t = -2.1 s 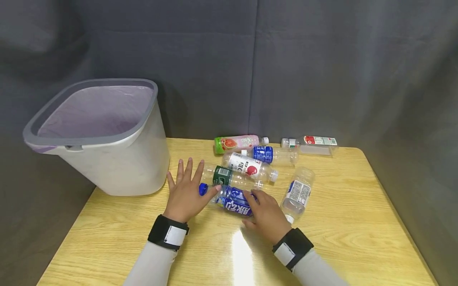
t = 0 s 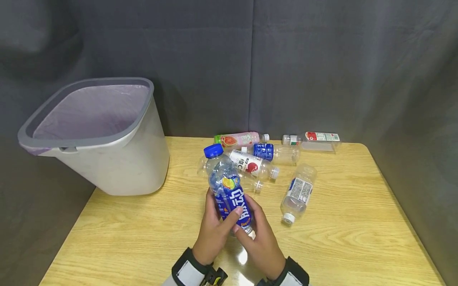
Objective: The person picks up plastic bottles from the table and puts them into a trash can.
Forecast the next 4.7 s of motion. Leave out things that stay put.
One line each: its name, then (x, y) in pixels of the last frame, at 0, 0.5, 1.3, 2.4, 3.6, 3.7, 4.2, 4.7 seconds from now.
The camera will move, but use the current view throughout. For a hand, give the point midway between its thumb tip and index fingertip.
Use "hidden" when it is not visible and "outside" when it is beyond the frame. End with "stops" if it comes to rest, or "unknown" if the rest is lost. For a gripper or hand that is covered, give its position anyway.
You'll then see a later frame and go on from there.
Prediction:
blue Mizone bottle with blue cap: (229, 191) (213, 178) (44, 64) (129, 122) hidden hidden hidden hidden
clear bottle with blue, white and orange label: (299, 192) (299, 192) (299, 192) (299, 192) (299, 195) (299, 195) (299, 195) (291, 201)
left hand: (231, 191) (216, 177) (69, 78) (102, 92) (216, 202) (216, 202) (216, 201) (216, 189)
right hand: (239, 205) (249, 196) (294, 188) (297, 188) (297, 172) (298, 172) (298, 173) (292, 175)

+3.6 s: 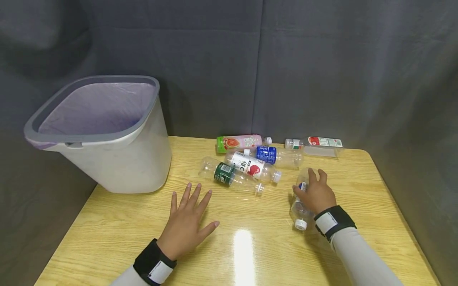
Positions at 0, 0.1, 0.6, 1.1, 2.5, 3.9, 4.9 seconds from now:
clear bottle with blue, white and orange label: (302, 199) (302, 199) (302, 199) (295, 205) (246, 234) (139, 136) (45, 74)
left hand: (217, 204) (218, 204) (217, 202) (218, 190) (241, 203) (137, 121) (46, 50)
right hand: (300, 176) (300, 176) (301, 177) (295, 179) (250, 206) (288, 204) (291, 210)

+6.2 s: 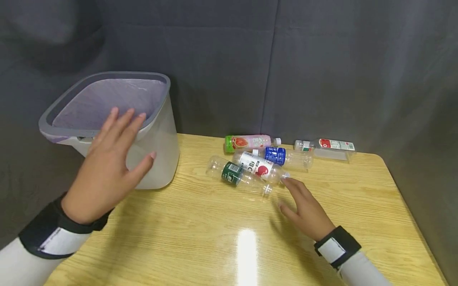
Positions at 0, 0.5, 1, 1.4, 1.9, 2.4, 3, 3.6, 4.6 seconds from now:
clear bottle with dark green label: (238, 176) (238, 176) (237, 175) (239, 174) (242, 170) (233, 191) (233, 196) (210, 176) (88, 60)
left hand: (156, 139) (202, 201) unknown
right hand: (278, 189) (250, 178) (245, 178) (248, 177) (252, 178) (246, 204) (245, 208) (257, 198) (287, 198)

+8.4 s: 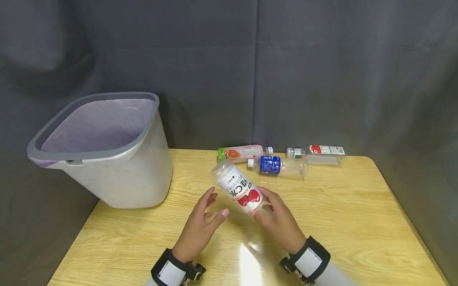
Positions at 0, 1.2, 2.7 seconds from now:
vitamin C water bottle with white and red label: (241, 190) (235, 213) (69, 71)
left hand: (222, 195) (238, 208) (88, 84)
right hand: (253, 196) (248, 222) (285, 212)

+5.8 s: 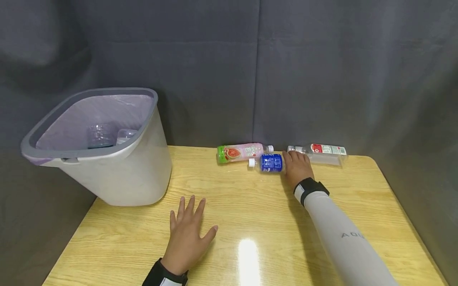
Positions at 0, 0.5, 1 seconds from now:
Pocari Sweat bottle with blue label and white cap: (278, 163) (278, 166) (271, 174)
right hand: (283, 158) (285, 161) (276, 175)

